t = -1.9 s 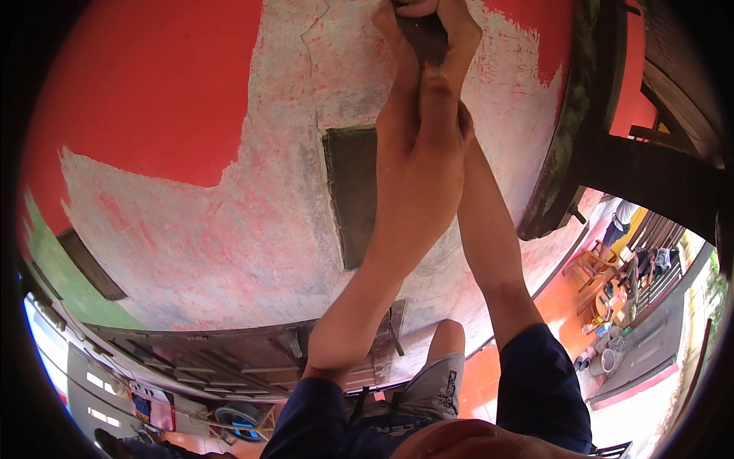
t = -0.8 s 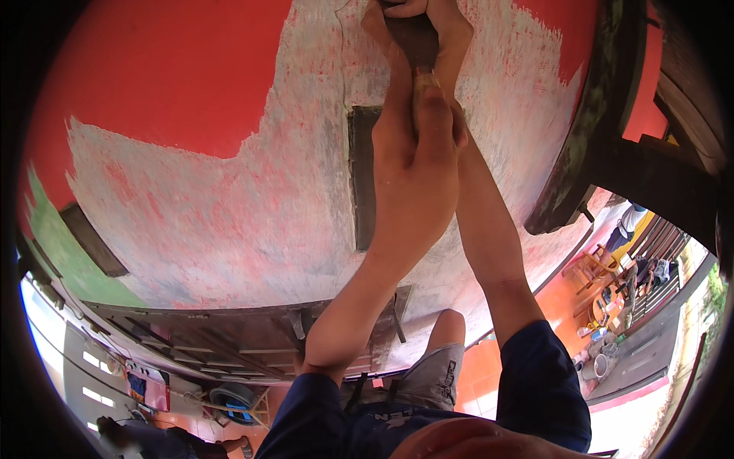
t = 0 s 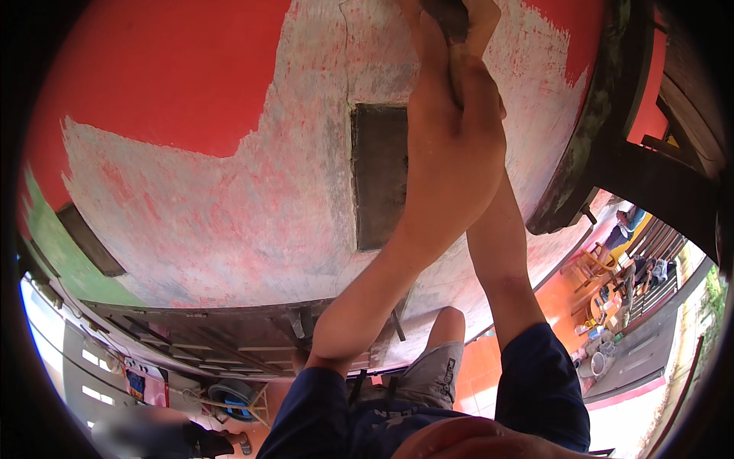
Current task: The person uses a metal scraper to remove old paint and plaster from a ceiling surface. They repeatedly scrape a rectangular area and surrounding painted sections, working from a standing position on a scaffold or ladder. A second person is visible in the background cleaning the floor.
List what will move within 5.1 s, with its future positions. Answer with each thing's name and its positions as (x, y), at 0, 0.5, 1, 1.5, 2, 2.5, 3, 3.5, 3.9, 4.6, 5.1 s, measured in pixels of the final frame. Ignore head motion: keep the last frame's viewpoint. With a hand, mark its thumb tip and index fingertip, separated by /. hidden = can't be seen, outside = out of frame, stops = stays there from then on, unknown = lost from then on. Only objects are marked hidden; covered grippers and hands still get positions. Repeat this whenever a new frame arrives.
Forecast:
metal scraper with wooden handle: (454, 32) (474, 33) (345, 274) (304, 353) outside (311, 411) (311, 418) (312, 424) (313, 430) (318, 434) (301, 423)
left hand: (472, 65)/(485, 59) (505, 79)/(464, 27) (440, 159)/(388, 93) (293, 370)/(284, 362) outside (316, 419)/(316, 421) (332, 449)/(332, 452) (333, 444)/(334, 447) (325, 429)/(331, 431) (327, 436)/(329, 443) (311, 429)/(314, 432)
right hand: (390, 1)/(402, 7) (388, 24)/(400, 31) unknown

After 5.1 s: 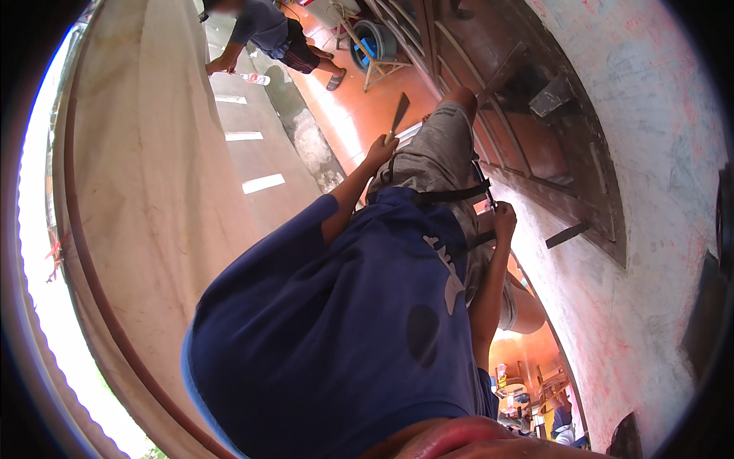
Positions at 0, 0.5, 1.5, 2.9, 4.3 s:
metal scraper with wooden handle: (395, 124) (427, 146) (625, 417) hidden hidden
left hand: (394, 138)/(391, 142) (410, 165)/(408, 156) (572, 400)/(645, 384) unknown

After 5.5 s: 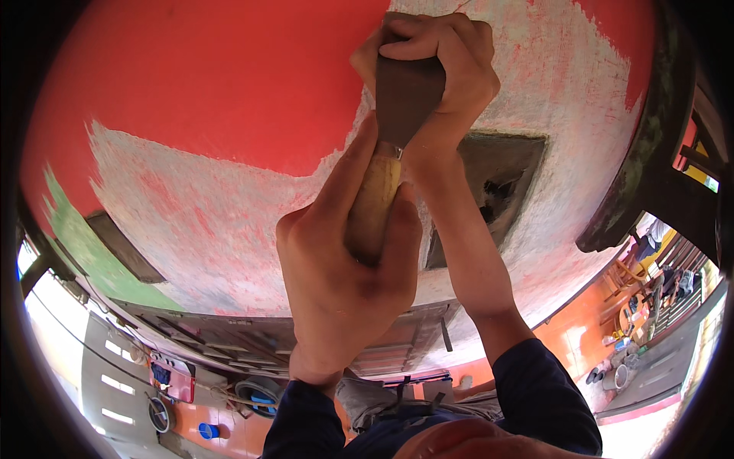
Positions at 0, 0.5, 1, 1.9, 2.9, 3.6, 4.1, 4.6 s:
metal scraper with wooden handle: (396, 129) (403, 67) (421, 8) outside (318, 270) (301, 272) (255, 263) (224, 254)
left hand: (393, 186)/(372, 114) (405, 135)/(389, 56) (440, 66)/(417, 4) (463, 44)/(424, 5) (342, 305)/(306, 274) (321, 301)/(305, 258) (274, 295)/(269, 250) (238, 287)/(244, 264)
right hand: (364, 46)/(400, 50) (372, 6)/(410, 8) outside outside (302, 229)/(319, 245) (276, 227)/(293, 235) (242, 216)/(261, 232) (213, 206)/(229, 219)

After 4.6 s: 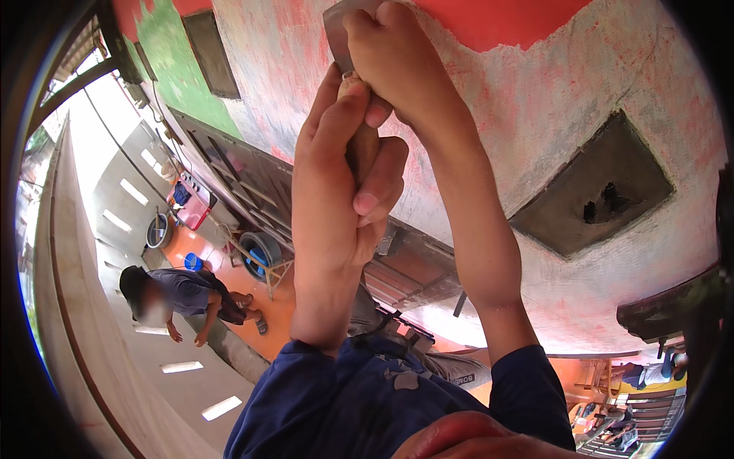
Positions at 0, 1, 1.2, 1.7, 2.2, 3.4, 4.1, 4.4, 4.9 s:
metal scraper with wooden handle: (347, 67) (290, 20) (264, 1) outside (282, 23) (252, 8) (258, 10) hidden hidden
left hand: (358, 89)/(378, 74) (283, 21)/(289, 28) (264, 3)/(271, 9) outside (275, 33)/(294, 35) (240, 2)/(245, 9) (236, 0)/(241, 9) outside outside/(250, 18)
right hand: (358, 24)/(362, 49) outside outside outside outside/(297, 5) outside outside outside outside

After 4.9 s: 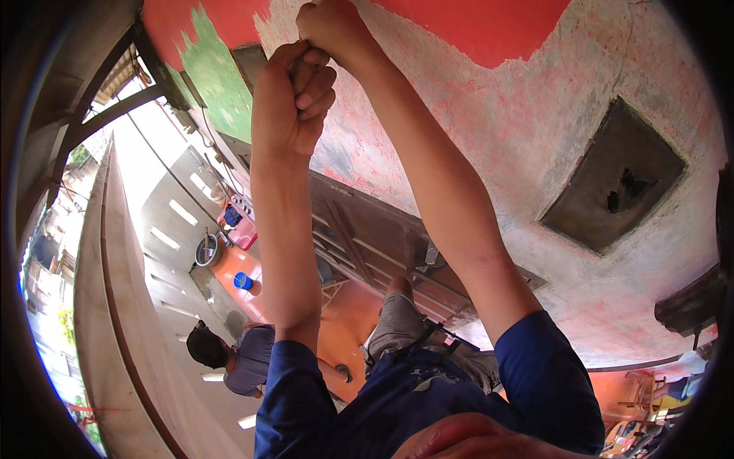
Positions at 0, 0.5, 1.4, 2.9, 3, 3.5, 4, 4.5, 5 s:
metal scraper with wooden handle: hidden hidden (464, 329) (460, 145) (463, 149) (458, 152) (457, 142) (456, 90) (449, 201)
left hand: (306, 38)/(307, 55) (277, 24)/(283, 33) (337, 375)/(336, 370) (465, 188)/(436, 145) (469, 183)/(439, 146) (456, 186)/(416, 154) (466, 172)/(427, 133) (470, 134)/(439, 93) (452, 238)/(426, 193)
right hand: (289, 16)/(300, 24) (273, 8)/(280, 18) (466, 317)/(467, 313) (471, 109)/(471, 113) (466, 106)/(467, 110) (464, 114)/(461, 120) (464, 100)/(461, 104) (458, 50)/(461, 53) (459, 177)/(451, 179)

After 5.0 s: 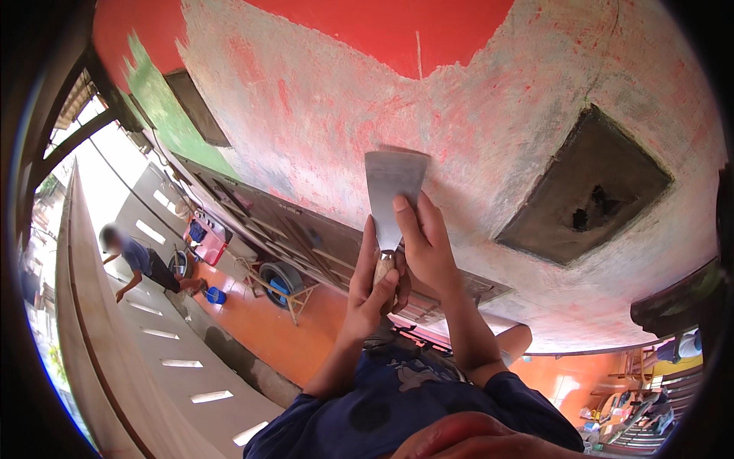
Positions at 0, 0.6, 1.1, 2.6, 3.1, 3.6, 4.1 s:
metal scraper with wooden handle: (388, 229) (388, 189) (377, 187) (376, 185) (365, 145) (377, 171) (375, 179)
left hand: (392, 271)/(363, 221) (386, 222)/(362, 179) (377, 228)/(352, 173) (372, 229)/(353, 169) (363, 212)/(345, 149) (375, 217)/(352, 154) (377, 216)/(345, 160)
right hand: (396, 203)/(389, 204) (393, 121)/(388, 131) (383, 122)/(383, 133) (381, 113)/(384, 125) (379, 80)/(381, 89) (386, 96)/(387, 107) (385, 102)/(382, 112)

